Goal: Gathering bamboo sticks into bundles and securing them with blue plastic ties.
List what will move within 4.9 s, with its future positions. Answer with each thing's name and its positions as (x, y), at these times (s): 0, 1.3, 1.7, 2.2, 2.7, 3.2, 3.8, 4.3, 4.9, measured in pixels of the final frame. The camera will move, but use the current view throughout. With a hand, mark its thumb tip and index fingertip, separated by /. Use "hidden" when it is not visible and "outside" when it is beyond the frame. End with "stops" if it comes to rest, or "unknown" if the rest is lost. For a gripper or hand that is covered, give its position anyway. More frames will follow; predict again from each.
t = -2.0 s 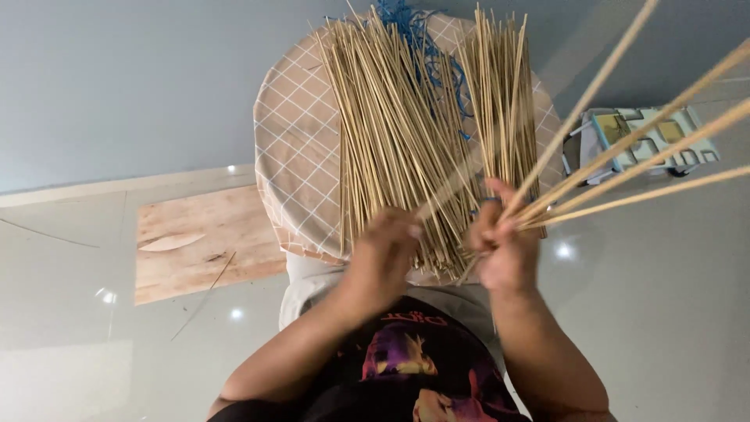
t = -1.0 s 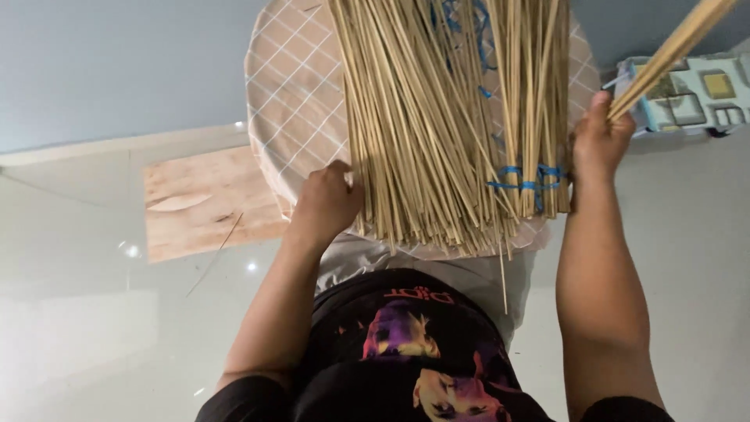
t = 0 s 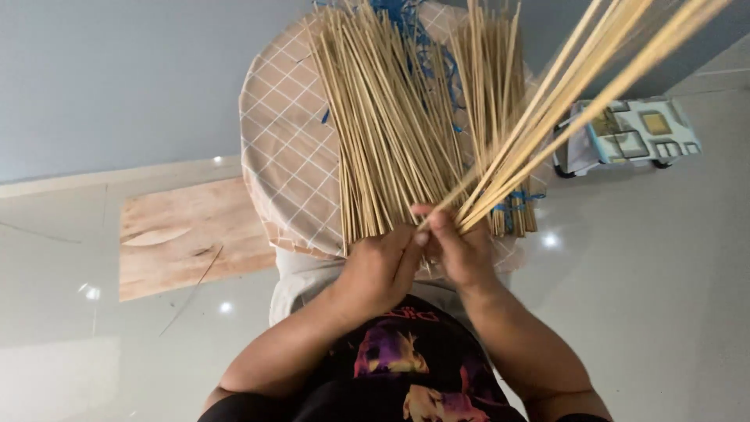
bundle of bamboo sticks: (545, 123) (643, 166) (683, 116) (528, 115) (217, 113) (229, 139) (216, 178) (253, 135) (268, 242)
left hand: (411, 242)/(422, 245) (422, 238)/(415, 193) (369, 228)/(366, 207) (433, 236)/(403, 158) (331, 165)/(362, 199) (315, 168)/(343, 209) (322, 198)/(343, 241) (370, 247)/(386, 222) (399, 217)/(382, 217)
right hand: (429, 209)/(419, 197) (525, 180)/(498, 183) (627, 116)/(622, 126) (496, 168)/(498, 184) (414, 241)/(413, 221) (450, 241)/(449, 193) (396, 265)/(397, 251) (435, 267)/(425, 280) (412, 205)/(421, 202)

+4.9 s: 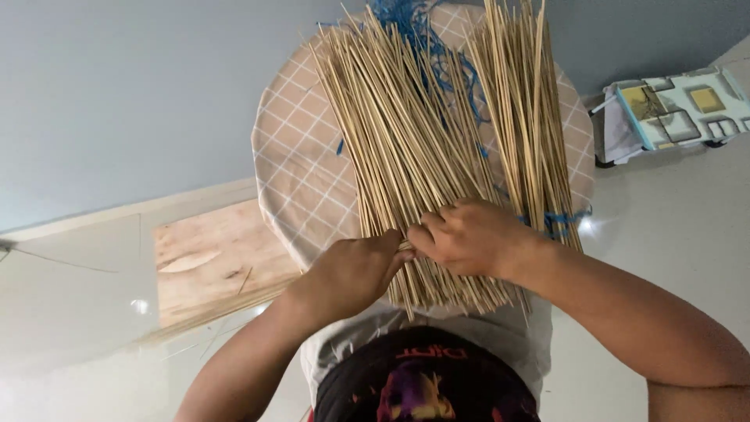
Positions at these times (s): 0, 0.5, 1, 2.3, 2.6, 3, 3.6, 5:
bundle of bamboo sticks: (275, 291) (267, 243) (282, 219) (356, 268) (376, 295) (378, 304) (370, 303) (359, 298)
blue plastic tie: hidden hidden hidden (463, 229) (514, 256) (494, 281) (474, 269) (474, 268)
left hand: (407, 254)/(390, 251) (349, 188)/(335, 199) (352, 183)/(337, 193) (476, 273)/(465, 260) (484, 293)/(474, 284) (492, 300)/(476, 302) (487, 285)/(499, 227) (457, 276)/(470, 256)
right hand: (421, 237)/(430, 231) (454, 53)/(456, 55) (430, 49)/(428, 52) (492, 217)/(480, 213) (518, 257)/(484, 258) (514, 264)/(497, 248) (479, 292)/(475, 254) (476, 253)/(472, 248)

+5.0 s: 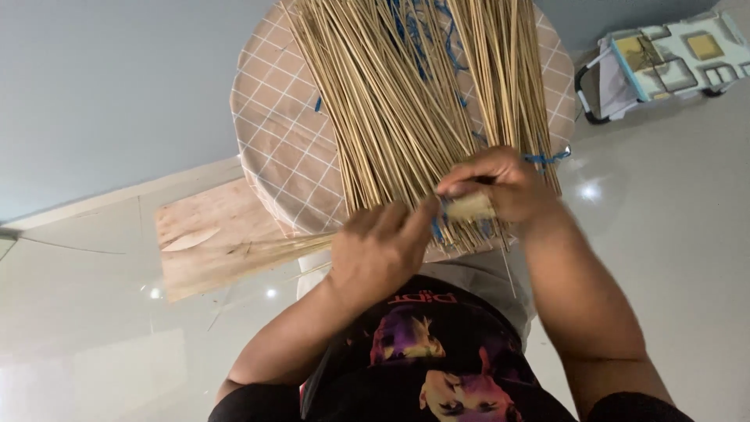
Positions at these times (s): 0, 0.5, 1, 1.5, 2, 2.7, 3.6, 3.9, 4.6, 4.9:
bundle of bamboo sticks: (328, 241) (323, 237) (325, 257) (332, 250) (327, 259) (328, 185) (328, 200) (324, 213) (344, 224) (368, 173)
blue plastic tie: (443, 210) (430, 210) (420, 211) (451, 250) (420, 213) (453, 236) (439, 217) (432, 225) (435, 236) (441, 253)
left hand: (423, 216)/(435, 196) (424, 207)/(433, 191) (415, 218)/(420, 202) (434, 239)/(435, 243) (413, 209)/(405, 232) (449, 208)/(457, 213) (435, 203)/(436, 199) (430, 210)/(431, 202) (432, 215)/(434, 206) (443, 249)/(438, 256)
right hand: (447, 197)/(444, 193) (471, 222)/(446, 204) (431, 213)/(421, 205) (459, 227)/(449, 229) (437, 214)/(427, 215) (438, 238)/(440, 237) (445, 236)/(445, 236) (432, 247)/(432, 248) (454, 258)/(456, 259) (469, 276)/(462, 279)

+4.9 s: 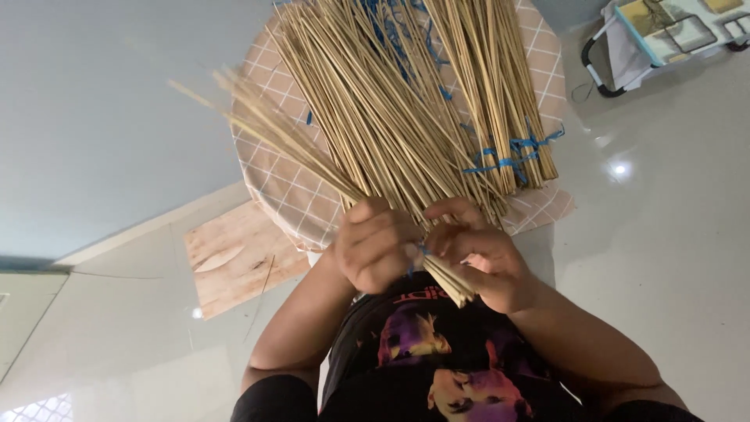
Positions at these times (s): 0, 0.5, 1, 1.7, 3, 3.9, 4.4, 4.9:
bundle of bamboo sticks: (340, 182) (384, 170) (420, 147) (411, 143) (435, 158) (427, 161) stops
blue plastic tie: (422, 252) (444, 253) (468, 244) (463, 228) (484, 215) (470, 228) (460, 231) (472, 232)
left hand: (422, 248)/(418, 255) (450, 260)/(437, 257) (471, 232)/(479, 221) (488, 195)/(490, 186) (469, 239)/(485, 226) (452, 223)/(458, 220) (426, 227)/(446, 240) (453, 229)/(452, 220)
right hand: (452, 272)/(448, 275) (458, 266)/(463, 266) (463, 247)/(483, 253) (441, 262)/(457, 238) (471, 244)/(490, 204) (478, 221)/(516, 159) (479, 217)/(475, 173) (467, 228)/(459, 209)

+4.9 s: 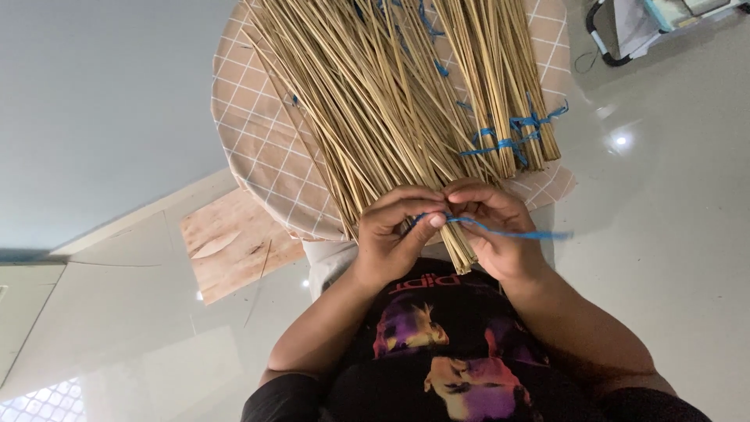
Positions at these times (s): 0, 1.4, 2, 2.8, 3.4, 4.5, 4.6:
bundle of bamboo sticks: (416, 152) (424, 147) (424, 147) (424, 147) (400, 130) (347, 120) (284, 134)
blue plastic tie: (466, 222) (435, 205) (447, 178) (416, 91) outside stops
left hand: (447, 219)/(446, 209) (420, 200)/(432, 224) (427, 200)/(424, 203) (321, 178)/(323, 176) (287, 162)/(295, 161) (330, 167)/(345, 137) (306, 148)/(347, 141)
right hand: (462, 216)/(453, 197) (454, 218)/(456, 200) (476, 191)/(492, 180) (433, 10)/(428, 5) (409, 157)/(432, 115) (385, 184)/(381, 168) (365, 205)/(361, 199)

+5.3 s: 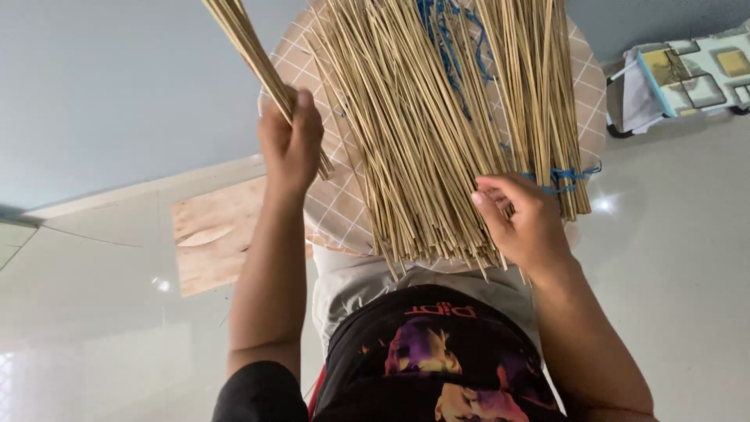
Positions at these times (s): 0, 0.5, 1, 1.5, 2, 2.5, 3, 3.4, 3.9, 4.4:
bundle of bamboo sticks: (267, 76) (265, 92) (328, 61) (196, 129) (289, 99) (257, 84) (194, 81) (232, 93) (537, 99) (660, 86)
left hand: (304, 94)/(308, 118) (316, 123)/(335, 167) (378, 151)/(381, 170) (292, 130)/(308, 139) (328, 126)/(326, 158) (296, 117)/(319, 149) (303, 102)/(340, 112) (308, 125)/(316, 156) (450, 212)/(435, 205) (458, 223)/(447, 215)
right hand: (474, 196)/(476, 180) (461, 180)/(473, 162) (481, 163)/(485, 136) (445, 193)/(445, 174) (475, 184)/(474, 175) (463, 181)/(458, 177) (457, 200)/(461, 208) (477, 210)/(480, 220) (466, 143)/(469, 107) (557, 124)/(525, 169)

